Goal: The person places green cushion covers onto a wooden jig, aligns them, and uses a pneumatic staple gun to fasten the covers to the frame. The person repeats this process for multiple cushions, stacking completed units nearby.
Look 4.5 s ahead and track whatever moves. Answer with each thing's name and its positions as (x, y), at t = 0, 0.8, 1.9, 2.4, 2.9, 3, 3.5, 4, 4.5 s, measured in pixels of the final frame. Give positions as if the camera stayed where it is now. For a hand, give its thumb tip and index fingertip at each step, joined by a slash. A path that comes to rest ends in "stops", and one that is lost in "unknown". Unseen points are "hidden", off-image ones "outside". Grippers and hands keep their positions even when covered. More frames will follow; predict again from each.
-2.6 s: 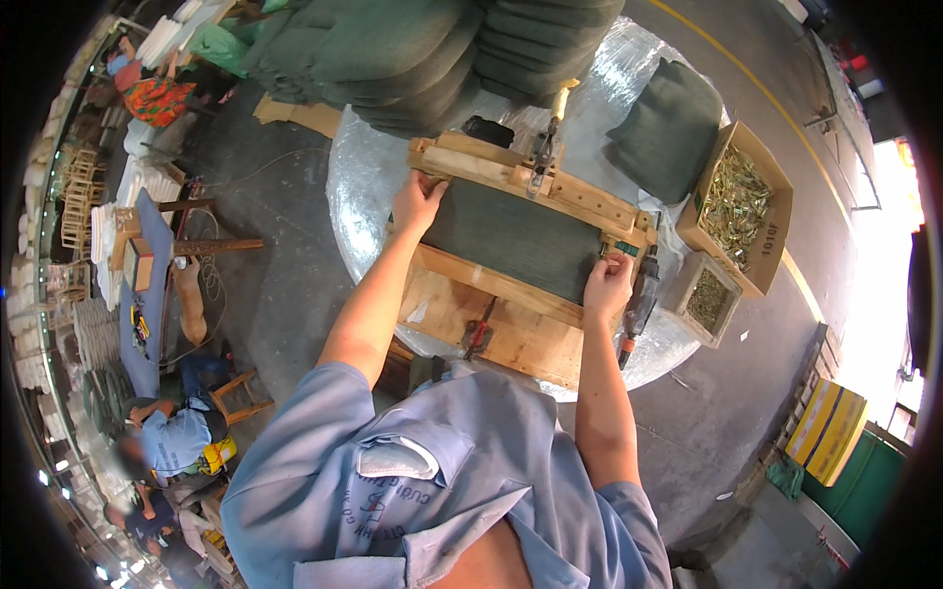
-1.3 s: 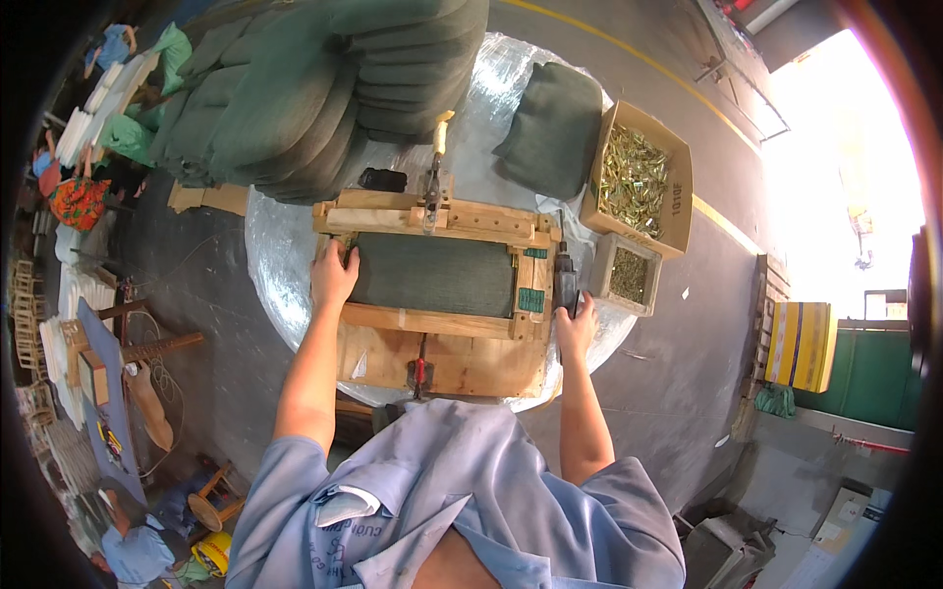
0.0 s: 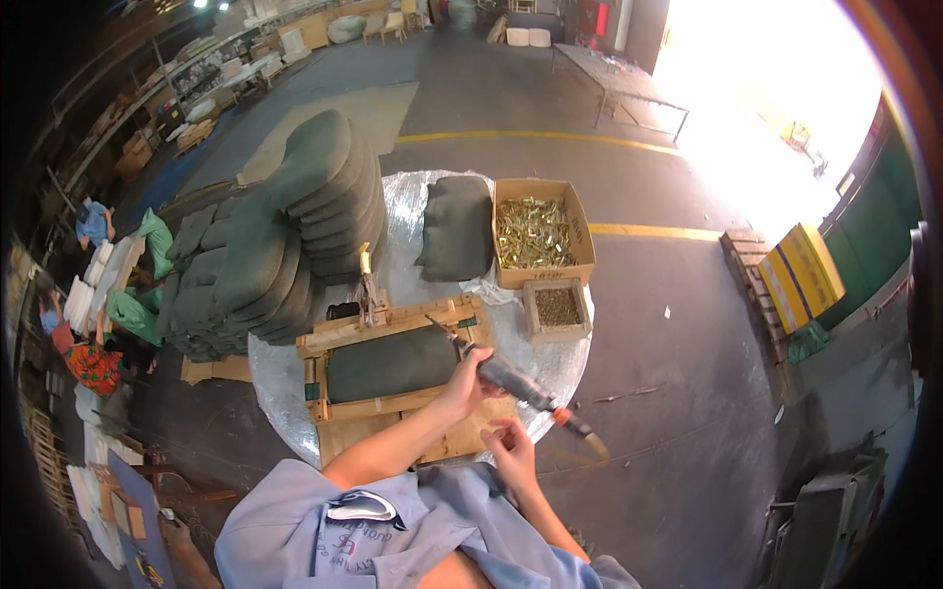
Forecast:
grey pneumatic screwdriver with orange collar: (513, 381) (592, 348) (592, 366) (567, 403) (597, 349) (593, 346) (588, 360) (563, 394) (533, 414)
left hand: (487, 350)/(498, 366) (409, 411)/(404, 408) (429, 355)/(439, 361) (476, 342)/(465, 363) (401, 344)/(439, 340) (403, 349)/(437, 345) (418, 384)/(429, 391) (449, 361)/(466, 366) (429, 364)/(432, 356)
right hand: (484, 438)/(491, 425) (576, 330)/(598, 328) (576, 355)/(589, 345) (550, 406)/(563, 380) (580, 334)/(599, 329) (577, 333)/(596, 328) (571, 346)/(591, 341) (556, 388)/(569, 372) (527, 408)/(538, 386)

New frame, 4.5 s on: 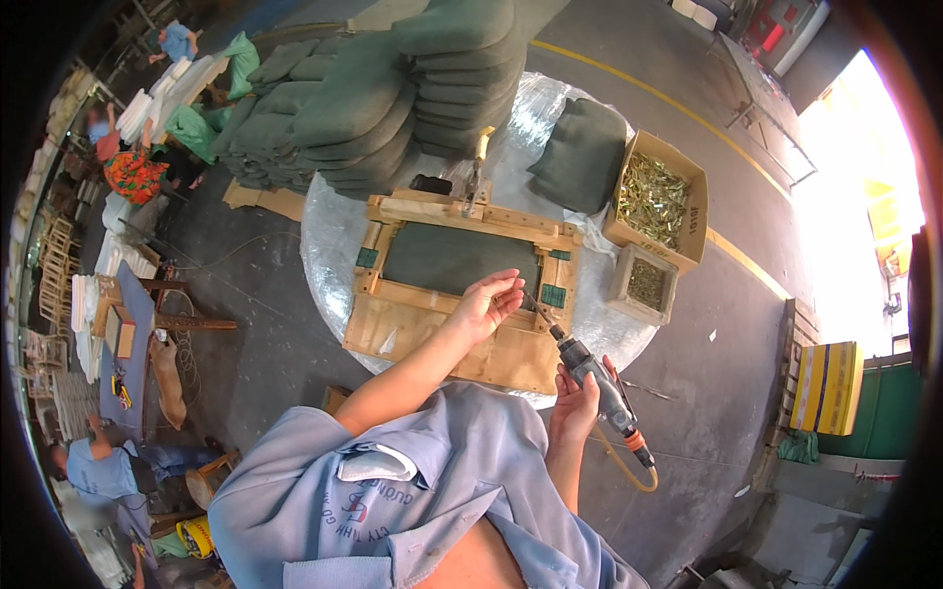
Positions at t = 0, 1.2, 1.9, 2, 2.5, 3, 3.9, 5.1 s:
grey pneumatic screwdriver with orange collar: (597, 386) (602, 379) (610, 301) (606, 299) (595, 278) (599, 260) (613, 378) (613, 379)
left hand: (509, 280)/(514, 273) (511, 302)/(519, 303) (525, 288)/(541, 273) (526, 288)/(541, 272) (531, 293)/(544, 275) (518, 261)/(521, 262) (496, 269)/(519, 282) (507, 294)/(513, 295)
right hand: (590, 375)/(606, 356) (591, 369)/(624, 347) (579, 286)/(611, 274) (574, 285)/(606, 271) (562, 268)/(593, 249) (566, 256)/(589, 236) (585, 362)/(621, 341) (591, 362)/(624, 344)

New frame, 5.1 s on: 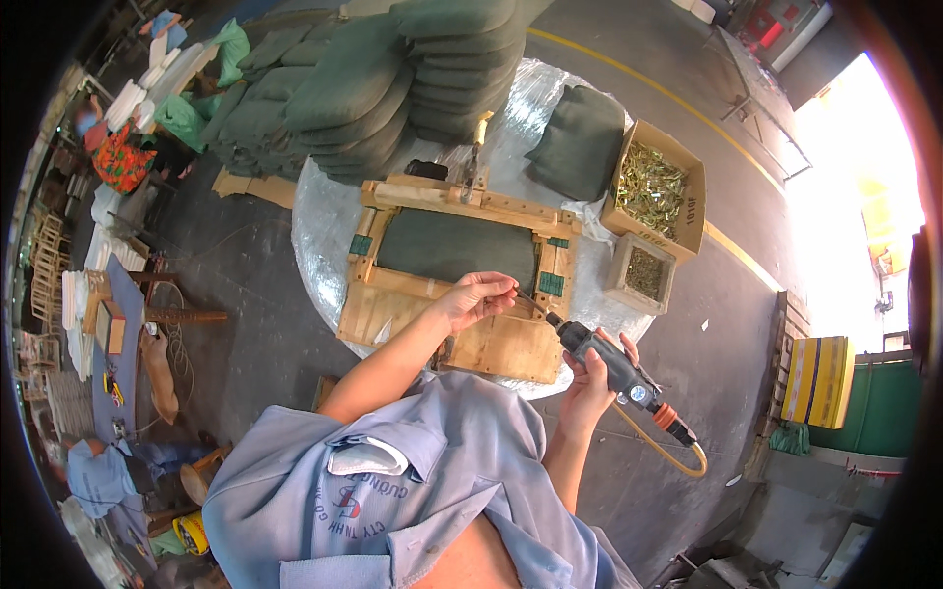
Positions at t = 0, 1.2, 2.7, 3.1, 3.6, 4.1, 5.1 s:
grey pneumatic screwdriver with orange collar: (614, 370) (617, 301) (602, 330) (520, 342) (479, 346) (479, 354) (483, 372)
left hand: (506, 283)/(512, 283) (469, 245)/(469, 260) (431, 252)/(453, 265) (127, 290)/(128, 460) unknown
right hand: (593, 352)/(625, 334) (585, 284)/(621, 272) (565, 309)/(597, 298) (506, 335)/(543, 329) (475, 347)/(514, 345) (466, 356)/(504, 355) (463, 350)/(502, 346)

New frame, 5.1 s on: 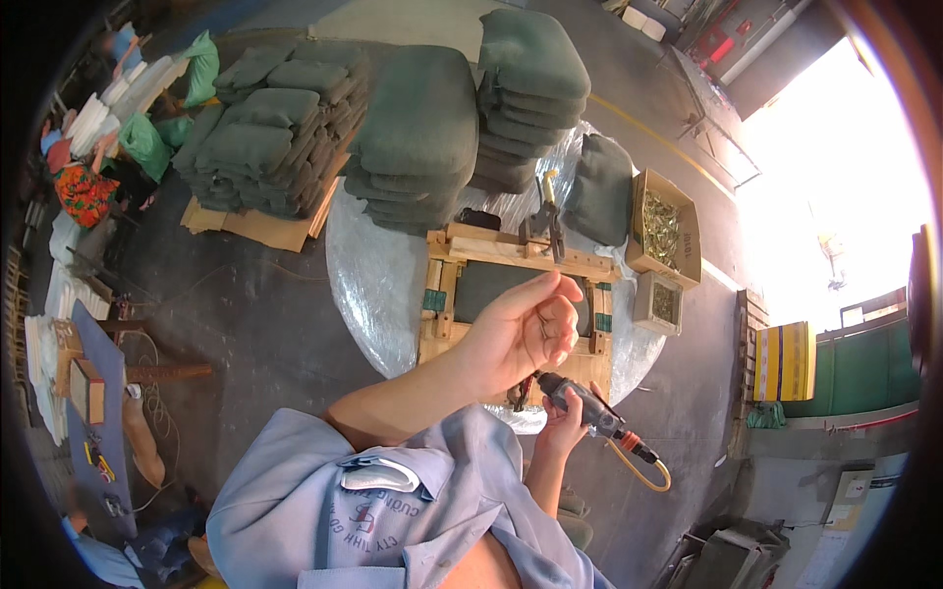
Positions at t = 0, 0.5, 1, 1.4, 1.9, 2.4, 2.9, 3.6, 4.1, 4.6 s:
grey pneumatic screwdriver with orange collar: (588, 408) (637, 414) (624, 406) (626, 403) (624, 391) (608, 362) (541, 281) (526, 272) (508, 237) (548, 306)
left hand: (545, 269)/(574, 295) (477, 250)/(523, 249) (478, 261)/(523, 266) (498, 294)/(508, 306) (495, 306)/(501, 303) (482, 301)/(486, 300) (456, 299)/(466, 283) (466, 302)/(466, 287) (465, 303)/(466, 289) (407, 278)/(440, 278)
right hand: (572, 393)/(595, 384) (633, 410)/(660, 384) (615, 404)/(646, 374) (614, 399)/(645, 374) (613, 386)/(640, 361) (592, 351)/(620, 330) (509, 275)/(535, 257) (493, 270)/(517, 250) (480, 244)/(496, 224) (508, 298)/(538, 273)

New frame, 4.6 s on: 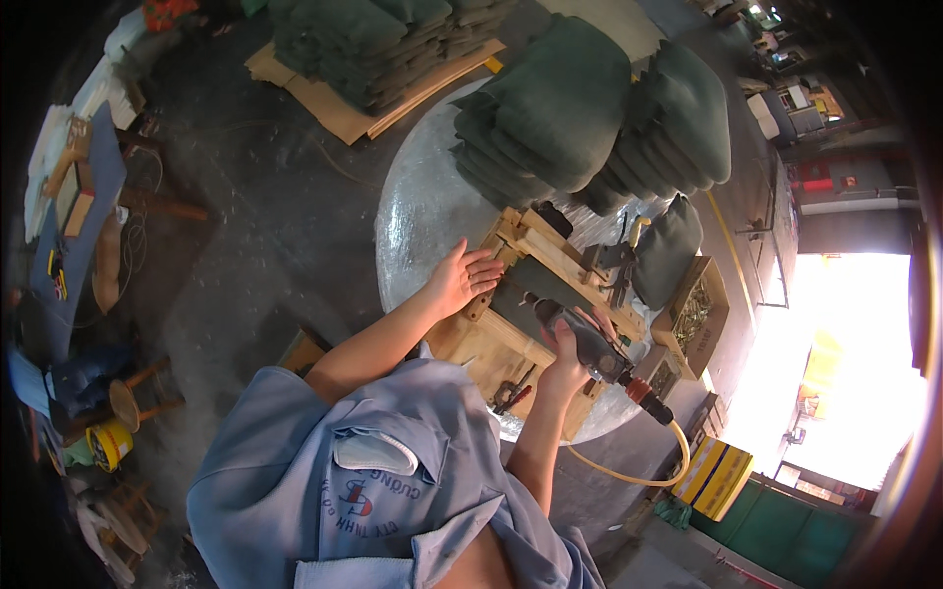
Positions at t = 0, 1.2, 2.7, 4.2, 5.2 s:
grey pneumatic screwdriver with orange collar: (592, 348) (590, 369) (597, 365) (606, 342) (604, 342)
left hand: (461, 238)/(490, 253) (491, 272)/(499, 279) (503, 282)/(500, 275) (507, 283)/(527, 270) (499, 300)/(520, 293)
right hand: (563, 322)/(597, 310) (568, 346)/(603, 335) (580, 344)/(606, 335) (595, 328)/(612, 319) (594, 332)/(610, 319)

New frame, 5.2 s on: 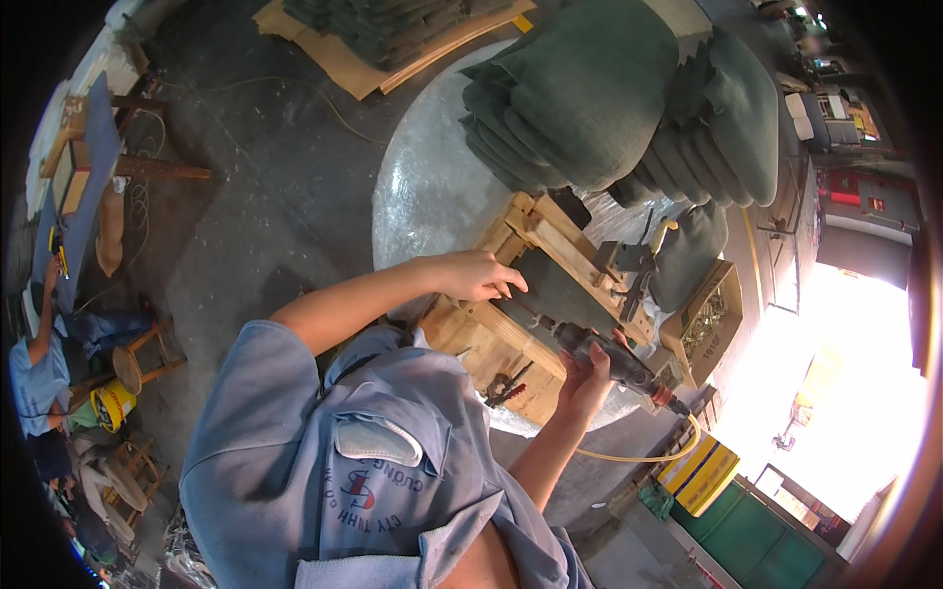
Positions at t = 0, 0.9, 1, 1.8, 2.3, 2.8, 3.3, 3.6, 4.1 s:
grey pneumatic screwdriver with orange collar: (607, 358) (600, 364) (604, 365) (596, 307) (597, 298) (584, 263) (625, 396) (604, 440) (611, 370)
left hand: (501, 295)/(525, 290) (498, 298)/(529, 285) (497, 302)/(530, 286) (512, 262)/(487, 223) (513, 261)/(489, 224) (511, 261)/(489, 225) (510, 259)/(487, 222) (499, 252)/(478, 216) (485, 246)/(464, 212)
right hand: (598, 347)/(617, 332) (596, 353)/(606, 336) (597, 354)/(609, 337) (571, 285)/(603, 278) (569, 278)/(600, 271) (554, 251)/(581, 239) (618, 379)/(636, 372) (619, 443)/(611, 423) (615, 379)/(606, 364)

